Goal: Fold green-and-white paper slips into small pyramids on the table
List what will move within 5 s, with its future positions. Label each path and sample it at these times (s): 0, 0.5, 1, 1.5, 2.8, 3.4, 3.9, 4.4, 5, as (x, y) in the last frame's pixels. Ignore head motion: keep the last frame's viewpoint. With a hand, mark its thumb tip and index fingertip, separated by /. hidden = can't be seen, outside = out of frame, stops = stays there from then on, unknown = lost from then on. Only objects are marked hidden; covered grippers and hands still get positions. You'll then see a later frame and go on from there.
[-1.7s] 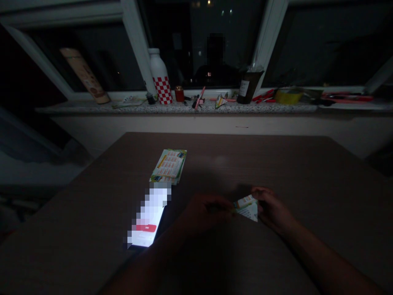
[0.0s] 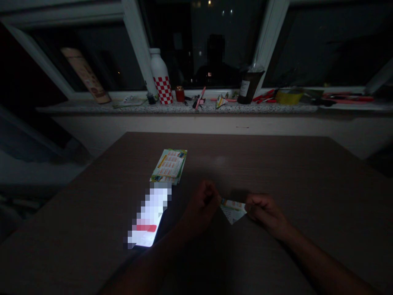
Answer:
folded green-and-white paper slip: (233, 211) (238, 228) (241, 224) (236, 225) (238, 228) (237, 226) (236, 223) (237, 224) (236, 211)
left hand: (220, 197)/(215, 196) (230, 213)/(229, 211) (231, 209)/(232, 211) (229, 211)/(230, 216) (226, 215)/(229, 217) (227, 214)/(229, 215) (230, 214)/(231, 212) (229, 215)/(230, 217) (230, 207)/(232, 212)
right hand: (245, 205)/(255, 218) (232, 218)/(234, 223) (234, 212)/(237, 219) (231, 213)/(235, 223) (232, 216)/(238, 226) (233, 214)/(236, 223) (233, 211)/(235, 220) (233, 210)/(235, 220) (235, 202)/(234, 205)

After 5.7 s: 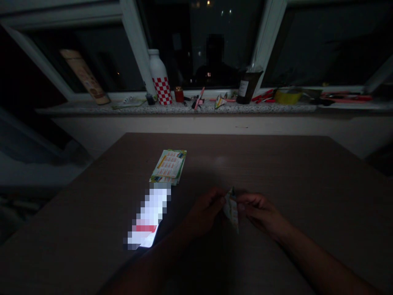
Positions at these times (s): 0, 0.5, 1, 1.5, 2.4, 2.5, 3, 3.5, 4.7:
folded green-and-white paper slip: (232, 209) (230, 210) (229, 207) (227, 212) (234, 204) (235, 204) (241, 205) (238, 209) (243, 215)
left hand: (226, 198)/(228, 203) (225, 198)/(228, 204) (223, 196)/(226, 200) (222, 195)/(224, 201) (224, 202)/(229, 193) (225, 205)/(230, 194) (231, 210)/(234, 193) (231, 208)/(233, 198) (237, 217)/(235, 214)
right hand: (237, 207)/(232, 209) (236, 210)/(231, 213) (232, 206)/(230, 205) (229, 215)/(233, 218) (234, 202)/(235, 205) (236, 203)/(234, 203) (236, 205)/(242, 183) (240, 205)/(238, 194) (230, 219)/(242, 223)

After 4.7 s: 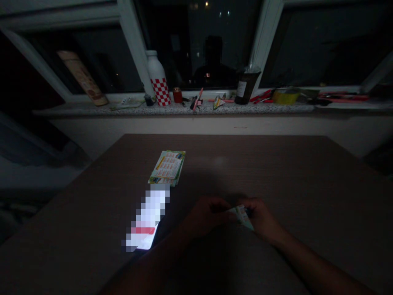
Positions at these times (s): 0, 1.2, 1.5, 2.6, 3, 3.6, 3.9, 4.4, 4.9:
folded green-and-white paper slip: (242, 216) (232, 195) (233, 203) (231, 210) stops
left hand: (236, 218)/(233, 216) (227, 208)/(221, 184) (227, 212)/(231, 208) (232, 209)/(231, 202) (232, 208)/(233, 209) (229, 207)/(228, 209) (226, 202)/(224, 205) (225, 199)/(224, 204) (223, 199)/(223, 199)
right hand: (229, 221)/(240, 224) (237, 205)/(235, 206) (240, 214)/(237, 214) (237, 213)/(237, 220) (237, 213)/(239, 222) (236, 213)/(236, 216) (233, 208)/(234, 200) (232, 206)/(234, 203) (236, 204)/(236, 204)

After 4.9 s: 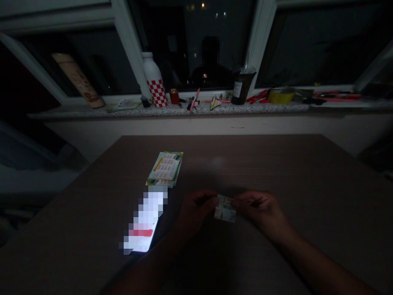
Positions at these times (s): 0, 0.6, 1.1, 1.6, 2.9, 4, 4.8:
folded green-and-white paper slip: (225, 209) (224, 211) (234, 224) (233, 218) (235, 203) (230, 209) (236, 218)
left hand: (219, 200)/(219, 200) (216, 202)/(215, 206) (231, 228)/(231, 228) (224, 223)/(223, 225) (223, 205)/(225, 205) (221, 206)/(222, 207) (229, 218)/(230, 222)
right hand: (232, 204)/(232, 204) (233, 207)/(234, 208) (237, 226)/(238, 228) (246, 223)/(247, 225) (236, 196)/(232, 197) (237, 205)/(237, 208) (237, 217)/(239, 220)

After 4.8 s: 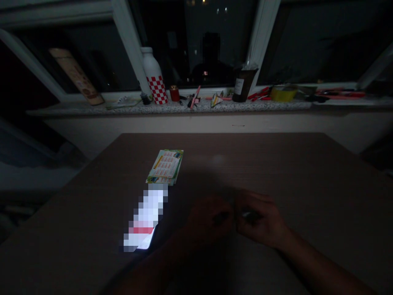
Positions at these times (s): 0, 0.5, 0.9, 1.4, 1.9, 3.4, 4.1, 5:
folded green-and-white paper slip: (236, 216) (227, 200) (231, 205) (231, 214) (234, 213) (226, 197) (230, 203) (235, 208)
left hand: (230, 216)/(231, 220) (214, 197)/(215, 197) (224, 203)/(226, 200) (225, 204)/(227, 206) (231, 207)/(232, 209) (215, 199)/(219, 188) (224, 200)/(225, 202) (230, 211)/(229, 213)
right hand: (238, 215)/(240, 218) (245, 200)/(246, 201) (235, 201)/(236, 202) (233, 203)/(232, 203) (234, 204)/(238, 208) (238, 201)/(233, 200) (239, 201)/(237, 201) (237, 204)/(238, 207)

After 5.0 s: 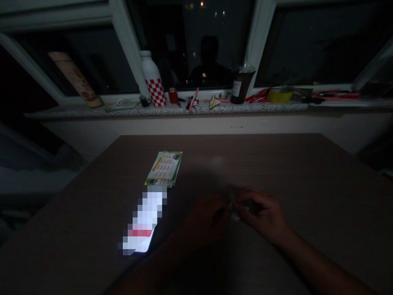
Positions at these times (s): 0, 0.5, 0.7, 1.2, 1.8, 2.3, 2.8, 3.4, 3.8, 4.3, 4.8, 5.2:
folded green-and-white paper slip: (234, 209) (231, 207) (230, 206) (224, 198) (224, 203) stops
left hand: (228, 212)/(228, 214) (228, 214)/(230, 217) (218, 203)/(219, 206) (211, 193)/(212, 195) (223, 213)/(225, 203) (221, 205)/(223, 204) (217, 199)/(214, 201) (216, 197)/(212, 198) (216, 198)/(211, 198) (216, 197)/(211, 198) (217, 198)/(212, 199) (221, 201)/(212, 201)
right hand: (236, 205)/(236, 208) (235, 212)/(238, 217) (242, 204)/(243, 208) (234, 197)/(234, 196) (233, 210)/(226, 203) (231, 205)/(226, 205) (229, 197)/(230, 201) (228, 196)/(230, 201) (228, 195)/(230, 201) (225, 198)/(230, 203) (234, 198)/(236, 202) (234, 198)/(235, 203)

